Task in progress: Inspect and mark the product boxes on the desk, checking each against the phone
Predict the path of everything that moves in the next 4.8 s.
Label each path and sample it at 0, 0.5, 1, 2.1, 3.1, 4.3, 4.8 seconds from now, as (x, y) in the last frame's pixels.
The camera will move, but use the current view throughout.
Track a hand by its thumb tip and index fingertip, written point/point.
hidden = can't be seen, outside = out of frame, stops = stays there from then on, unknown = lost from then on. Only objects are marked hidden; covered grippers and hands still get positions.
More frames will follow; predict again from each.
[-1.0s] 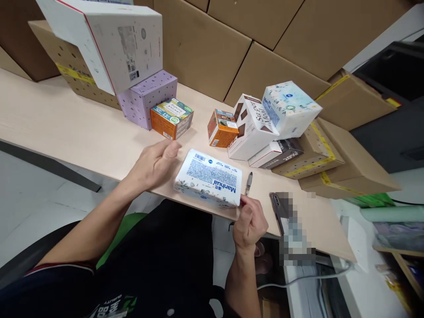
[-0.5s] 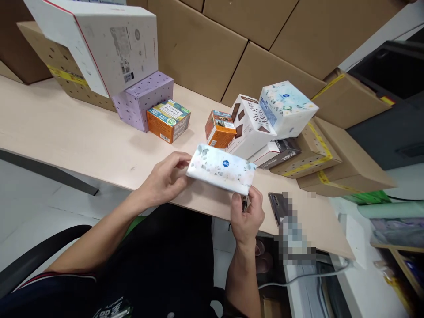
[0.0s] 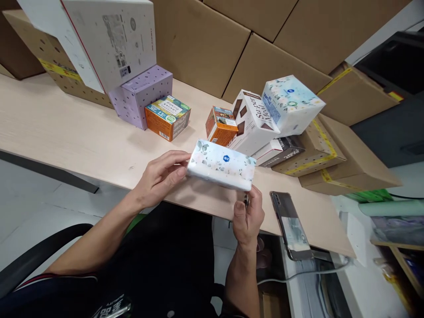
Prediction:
white and blue tissue pack: (221, 166) (213, 175) (214, 175) (215, 173) stops
black and clear pen: (246, 199) (246, 199) (249, 184) (277, 192) (272, 188) (241, 192) (241, 192)
dark smartphone: (290, 224) (290, 224) (290, 224) (290, 224) (290, 224) (282, 209) (284, 214)
left hand: (187, 171)/(197, 159) (186, 168)/(188, 160) (198, 189)/(210, 174) (219, 194)/(227, 188) (221, 192)/(225, 184) (213, 187)/(222, 181) (214, 187)/(222, 180)
right hand: (237, 202)/(242, 183) (240, 203)/(233, 188) (246, 188)/(251, 177) (253, 178)/(254, 179) (243, 177)/(240, 178) (267, 205)/(281, 194) (275, 219)/(297, 213)

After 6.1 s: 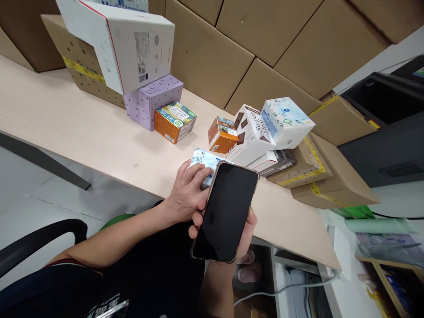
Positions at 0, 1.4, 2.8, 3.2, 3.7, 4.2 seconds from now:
white and blue tissue pack: (207, 165) (216, 173) (173, 100) (181, 97) stops
dark smartphone: (225, 212) hidden (273, 219) (272, 219) (277, 218) (277, 218)
small orange printed box: (223, 134) (223, 134) (223, 134) (223, 134) (225, 136) (214, 173)
left hand: (210, 190)/(217, 184) (212, 190)/(222, 183) (149, 96)/(152, 92) (184, 137)/(183, 134) (221, 149)/(227, 115) (204, 197)/(205, 142)

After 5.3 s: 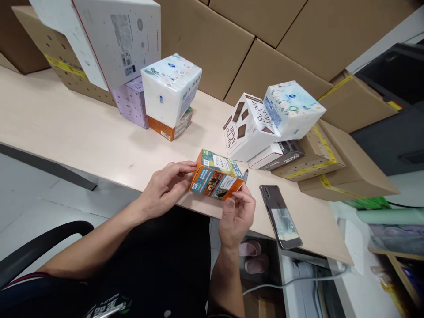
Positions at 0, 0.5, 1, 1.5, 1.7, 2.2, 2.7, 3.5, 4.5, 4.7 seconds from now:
black and clear pen: (245, 178) (245, 178) (245, 178) (245, 178) (245, 178) (242, 192) (253, 177) (260, 202) (257, 169) (255, 169)
left hand: (187, 181)/(198, 169) (191, 178)/(203, 164) (192, 183)/(200, 165) (185, 183)/(191, 179) (186, 185)/(190, 176) (201, 190)/(194, 175) (201, 188)/(214, 187) (215, 202)/(226, 189) stops
right hand: (226, 199)/(232, 194) (232, 199)/(237, 184) (231, 199)/(238, 184) (226, 197)/(235, 185) (233, 199)/(241, 188) (236, 186)/(241, 173) (254, 190)/(256, 177) (262, 207)/(270, 198) (244, 156)/(233, 158) (241, 156)/(231, 160)

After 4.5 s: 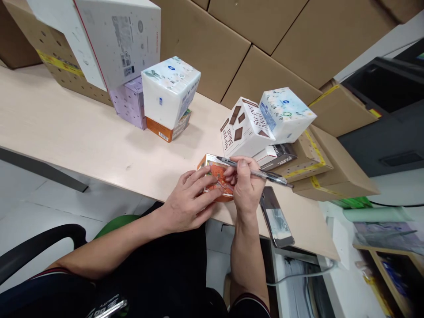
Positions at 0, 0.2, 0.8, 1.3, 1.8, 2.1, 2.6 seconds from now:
black and clear pen: (255, 171) (253, 171) (250, 170) (265, 182) (235, 189) (236, 174) (236, 174)
dark smartphone: (276, 217) (276, 217) (276, 217) (276, 217) (276, 217) (271, 207) (273, 213)
right hand: (241, 158)/(231, 160) (239, 159)/(229, 162) (236, 159)/(225, 163) (253, 165)/(248, 158) (241, 193)/(235, 175) (259, 208)/(279, 196) (267, 217)/(282, 204)

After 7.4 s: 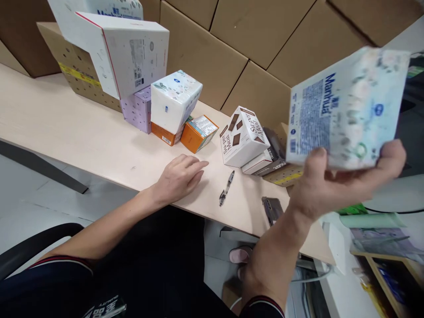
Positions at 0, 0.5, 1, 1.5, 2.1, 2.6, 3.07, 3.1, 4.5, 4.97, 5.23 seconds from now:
black and clear pen: (227, 188) (227, 188) (227, 188) (227, 188) (249, 196) (273, 204) (270, 214) (273, 213) (257, 172) (258, 172) (263, 175)
white and blue tissue pack: hidden (205, 168) (214, 179) (214, 178) (220, 189) (222, 178) (226, 179) (226, 179) (219, 178) stops
left hand: (200, 171)/(206, 165) (186, 169)/(187, 145) (192, 189)/(196, 149) (195, 175)/(197, 151) (200, 175)/(199, 157) (202, 182)/(203, 150) (215, 194)/(219, 172) stops

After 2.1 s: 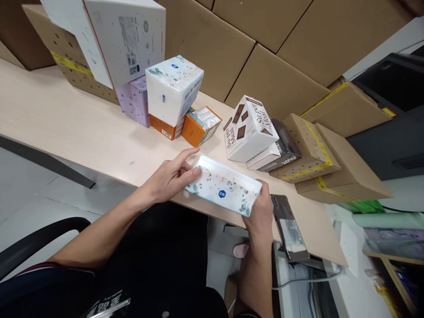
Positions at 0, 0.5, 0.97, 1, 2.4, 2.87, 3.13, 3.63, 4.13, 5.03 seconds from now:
black and clear pen: (256, 202) (283, 204) (278, 214) (281, 214) (265, 167) (266, 167) (273, 170) (256, 202) (245, 197) (245, 197)
dark smartphone: (290, 228) (290, 228) (290, 228) (290, 228) (290, 228) (290, 228) (290, 228) (290, 228) (280, 209) (301, 252)
white and blue tissue pack: (223, 185) (225, 173) (229, 174) (228, 174) (221, 174) (222, 174) (223, 174) (227, 171) stops
left hand: (200, 170)/(200, 151) (203, 178)/(204, 143) (217, 191)/(222, 167) (217, 191)/(222, 168) (217, 192)/(220, 168) (217, 192)/(220, 168) (216, 191)/(221, 168) (210, 185)/(217, 164) stops
right hand: (244, 192)/(244, 183) (270, 189)/(264, 182) (272, 185)/(282, 186) (275, 186)/(285, 187) (237, 158)/(235, 166) (238, 157)/(234, 165) (247, 155)/(242, 161) (258, 192)/(253, 181) (270, 202)/(287, 193) (300, 245)/(276, 208)

